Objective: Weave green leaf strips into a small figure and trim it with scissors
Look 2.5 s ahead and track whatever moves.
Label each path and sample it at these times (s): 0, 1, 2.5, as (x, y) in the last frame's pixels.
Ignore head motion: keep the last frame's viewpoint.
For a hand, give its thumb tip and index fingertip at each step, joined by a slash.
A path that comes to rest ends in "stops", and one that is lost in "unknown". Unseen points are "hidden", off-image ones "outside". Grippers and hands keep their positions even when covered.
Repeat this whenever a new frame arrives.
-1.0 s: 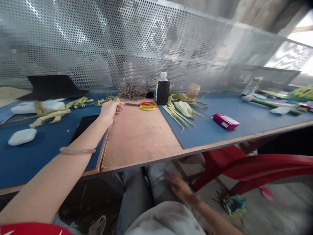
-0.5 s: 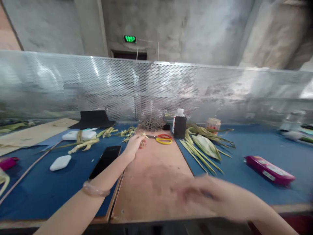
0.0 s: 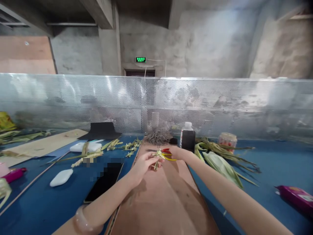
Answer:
small woven leaf figure: (159, 155) (156, 150) (166, 156)
scissors with red and yellow handles: (163, 153) (183, 170) (186, 177)
left hand: (160, 157)/(162, 156) (159, 153)/(159, 150) (168, 161)/(166, 157)
right hand: (168, 157)/(167, 153) (179, 175)/(183, 185) (182, 178)/(185, 186)

